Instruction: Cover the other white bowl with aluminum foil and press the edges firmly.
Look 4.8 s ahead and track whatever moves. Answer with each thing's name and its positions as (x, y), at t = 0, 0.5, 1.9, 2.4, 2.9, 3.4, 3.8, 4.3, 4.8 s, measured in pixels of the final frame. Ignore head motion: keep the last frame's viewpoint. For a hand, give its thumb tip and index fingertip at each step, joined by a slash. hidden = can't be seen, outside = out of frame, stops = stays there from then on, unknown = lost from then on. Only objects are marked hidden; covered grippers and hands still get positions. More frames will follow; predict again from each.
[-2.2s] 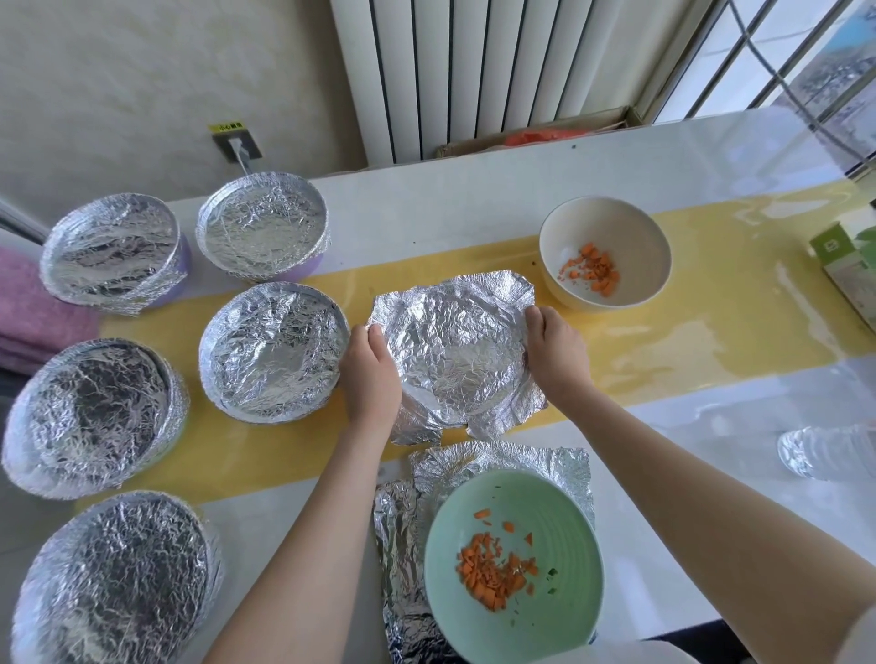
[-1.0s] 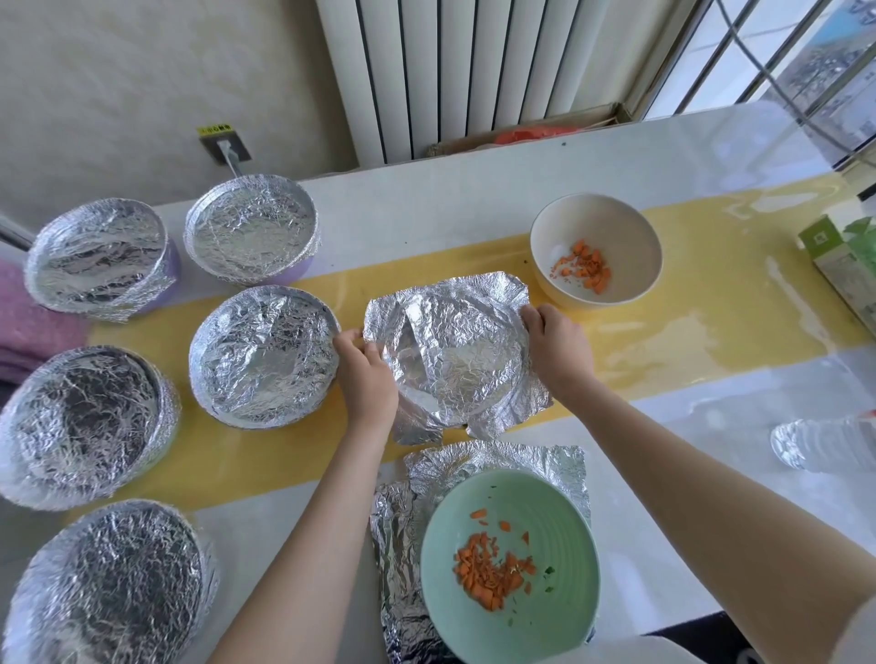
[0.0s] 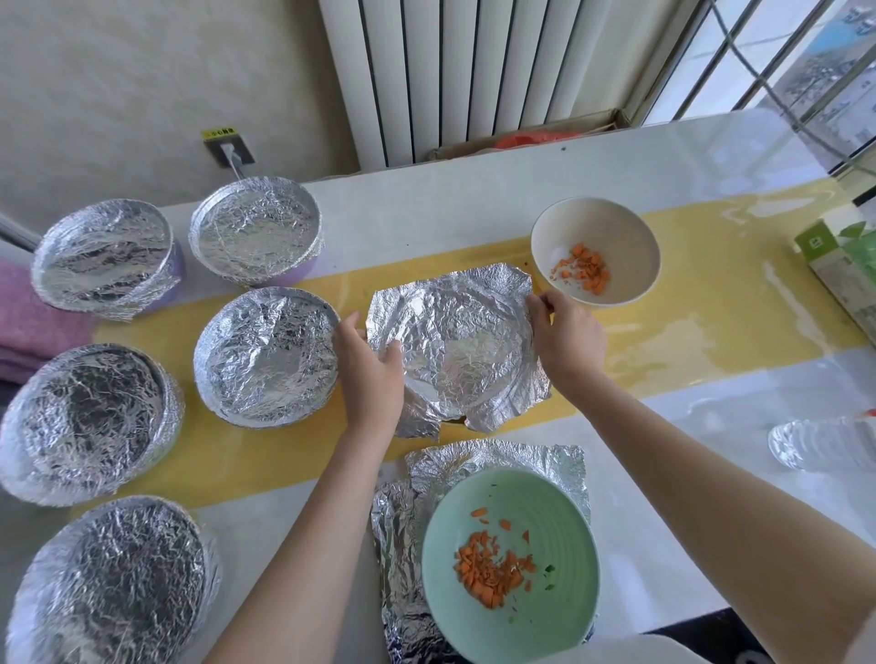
left hand: (391, 339)/(358, 310) (454, 337)/(433, 291) (416, 303)/(418, 287) (430, 292)/(438, 279) (431, 293)/(436, 284) (416, 308)/(408, 282) (389, 330)/(392, 309) (388, 328)/(383, 308) (422, 427)/(440, 407)
right hand: (535, 292)/(538, 309) (471, 317)/(472, 274) (471, 289)/(464, 281) (471, 293)/(463, 287) (463, 291)/(455, 291) (478, 296)/(473, 284) (500, 302)/(482, 300) (497, 302)/(487, 290) (474, 416)/(450, 386)

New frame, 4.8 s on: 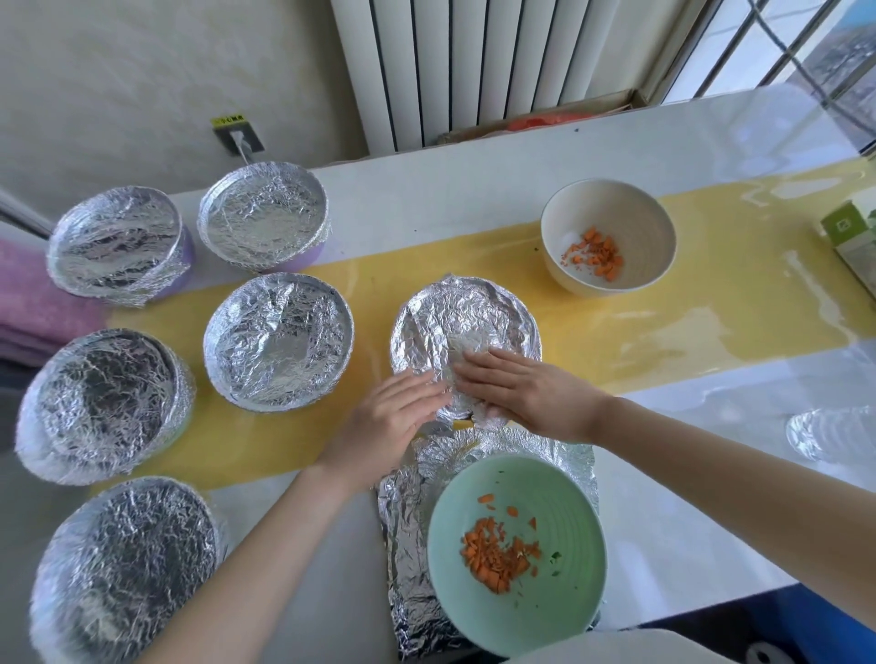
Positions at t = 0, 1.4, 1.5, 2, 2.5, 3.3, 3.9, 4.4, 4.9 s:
bowl covered with aluminum foil: (465, 340) (463, 343) (460, 343) (460, 344) (430, 339) (307, 573) (310, 593) (328, 574) (336, 565)
stack of spare foil sheets: (423, 504) (423, 504) (423, 504) (423, 504) (423, 504) (423, 504) (423, 504) (423, 504) (455, 579)
left hand: (428, 413)/(447, 394) (405, 329)/(388, 294) (401, 325)/(383, 297) (394, 331)/(389, 317) (352, 339)/(341, 308) (221, 582)/(219, 537) (235, 583)/(238, 539) (241, 558)/(254, 521) (248, 533)/(269, 505)
right hand: (481, 402)/(457, 372) (512, 307)/(528, 274) (515, 308)/(523, 282) (528, 312)/(517, 299) (513, 292)/(493, 279) (385, 501)/(374, 482) (366, 508)/(377, 457) (448, 497)/(443, 427) (469, 420)/(484, 411)

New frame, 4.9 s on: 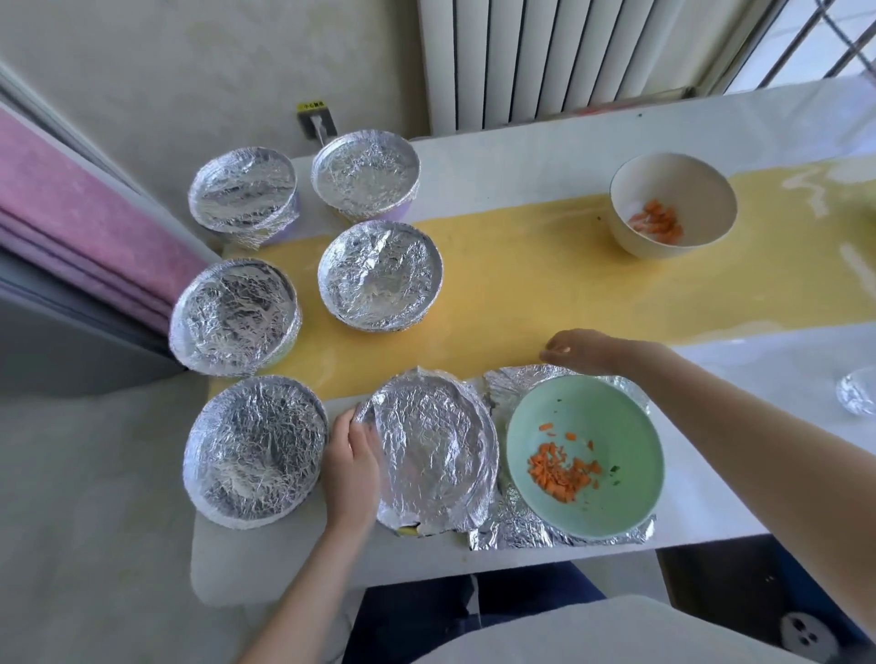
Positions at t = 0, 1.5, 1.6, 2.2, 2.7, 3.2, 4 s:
bowl covered with aluminum foil: (430, 450) (426, 446) (426, 446) (438, 463) (434, 469) (434, 472) (435, 487)
stack of spare foil sheets: (513, 500) (527, 386) stops
left hand: (357, 419)/(370, 403) (444, 376)/(453, 337) (412, 373)/(414, 338) (381, 401)/(389, 389) (388, 397)/(391, 377) (384, 399)/(392, 394) (383, 412)/(390, 397)
right hand: (538, 355)/(548, 354) (558, 283)/(546, 273) (512, 306)/(497, 293) (451, 379)/(442, 380) (415, 379)/(410, 385) (405, 384)/(397, 384) (424, 393)/(417, 410)

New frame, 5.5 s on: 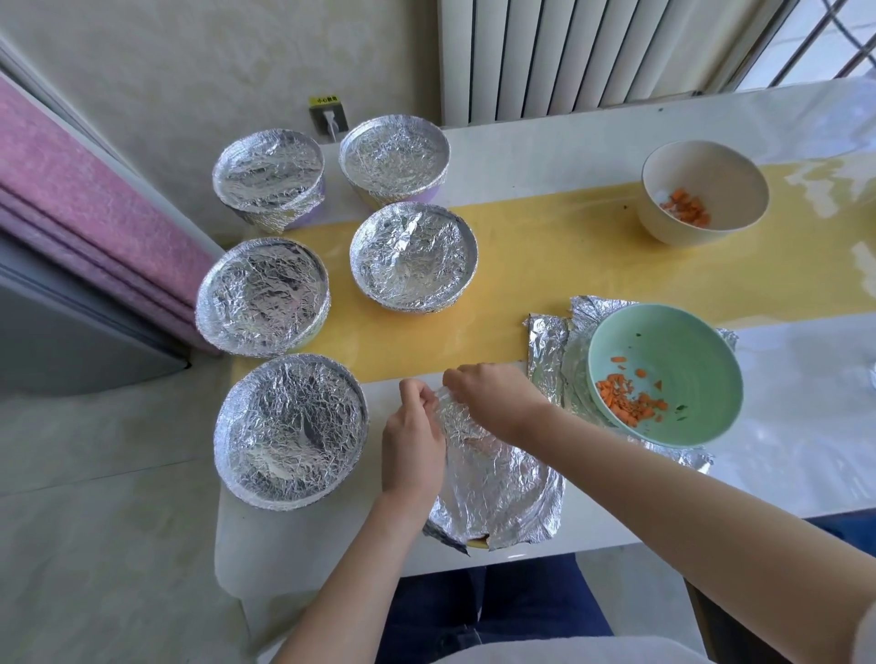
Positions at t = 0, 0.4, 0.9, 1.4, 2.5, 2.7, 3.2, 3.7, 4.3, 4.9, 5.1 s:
bowl covered with aluminum foil: (490, 468) (487, 461) (488, 467) (492, 479) (493, 481) (491, 482) (485, 480) (483, 480) (470, 465) stops
left hand: (426, 401)/(424, 400) (422, 402)/(420, 386) (427, 396)/(435, 390) (430, 407)/(425, 393) (433, 408)/(440, 400) (428, 406)/(437, 404) (418, 409)/(428, 402) (418, 400)/(430, 393) (410, 390)/(415, 368) (416, 385)/(422, 375) (401, 391)/(407, 380)
right hand: (471, 384)/(455, 380) (488, 378)/(460, 365) (497, 378)/(469, 373) (463, 383)/(460, 387) (502, 392)/(464, 388) (487, 393)/(455, 387) (470, 385)/(462, 389) (468, 385)/(454, 393) (483, 376)/(451, 373) (444, 369)/(429, 364) (456, 370)/(445, 368)

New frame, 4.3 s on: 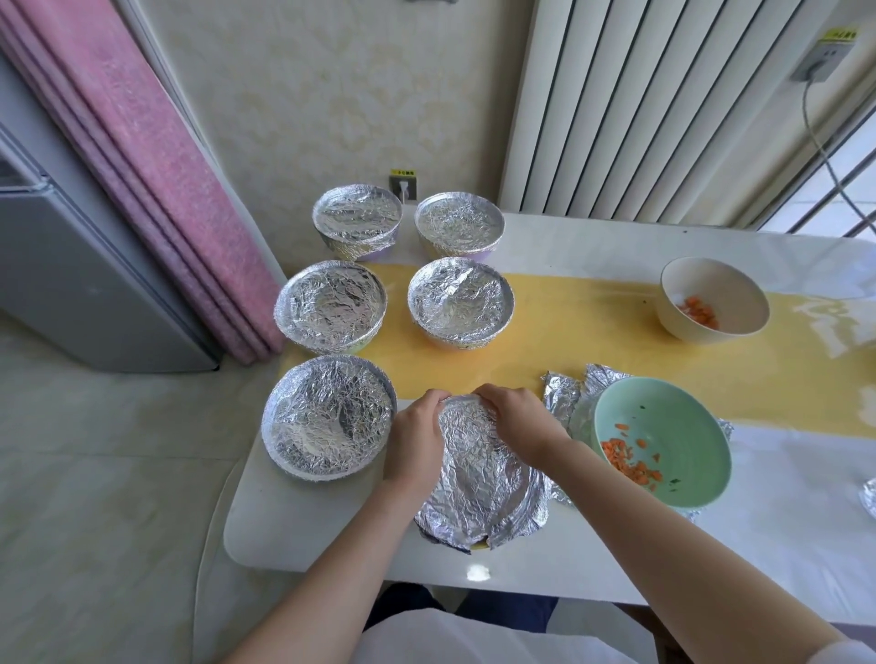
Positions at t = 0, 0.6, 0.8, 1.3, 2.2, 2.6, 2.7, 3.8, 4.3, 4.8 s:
left hand: (439, 401)/(446, 385) (444, 399)/(450, 393) (430, 402)/(436, 395) (435, 399)/(442, 390) (431, 410)/(437, 393) (443, 405)/(452, 395) (443, 406)/(452, 395) (445, 397)/(449, 396) (453, 405)/(447, 404) (442, 402)/(440, 407)
right hand: (501, 406)/(474, 399) (470, 392)/(457, 387) (480, 395)/(469, 394) (478, 397)/(463, 389) (492, 407)/(466, 398) (483, 402)/(457, 385) (490, 404)/(461, 389) (470, 393)/(462, 395) (468, 392)/(455, 388) (483, 398)/(470, 389)

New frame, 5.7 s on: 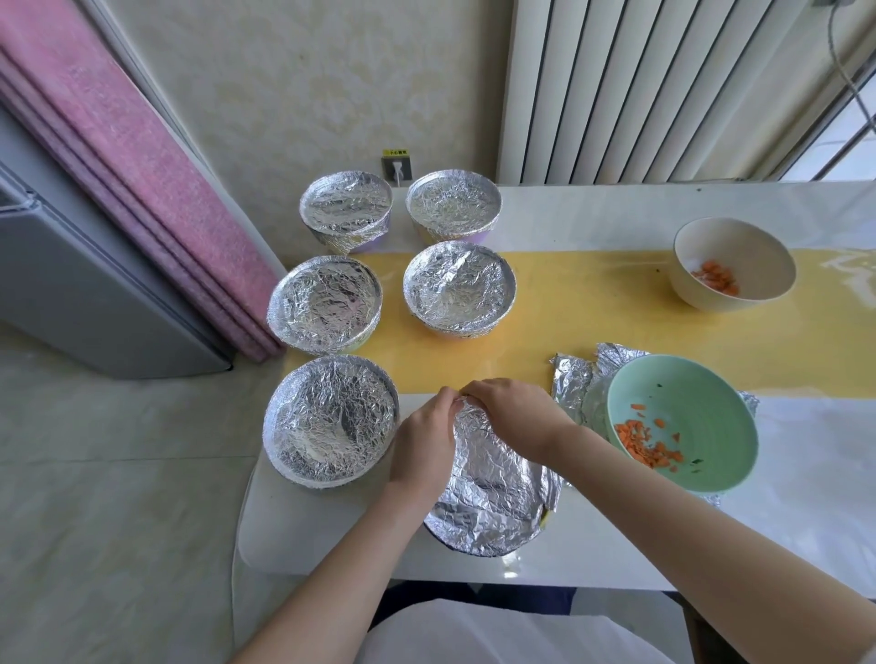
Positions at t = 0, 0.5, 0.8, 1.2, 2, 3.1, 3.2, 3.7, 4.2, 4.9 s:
left hand: (455, 399)/(455, 401) (455, 413)/(458, 410) (446, 415)/(455, 401) (447, 412)/(451, 404) (444, 407)/(446, 402) (434, 410)/(440, 401) (439, 409)/(443, 400) (447, 409)/(453, 401) stops
right hand: (481, 394)/(461, 387) (501, 404)/(469, 393) (496, 405)/(464, 394) (500, 410)/(470, 399) (486, 393)/(476, 390) (485, 400)/(476, 396) (487, 399)/(476, 396) (480, 404)/(470, 405) (469, 403)/(460, 400) (477, 404)/(467, 399)

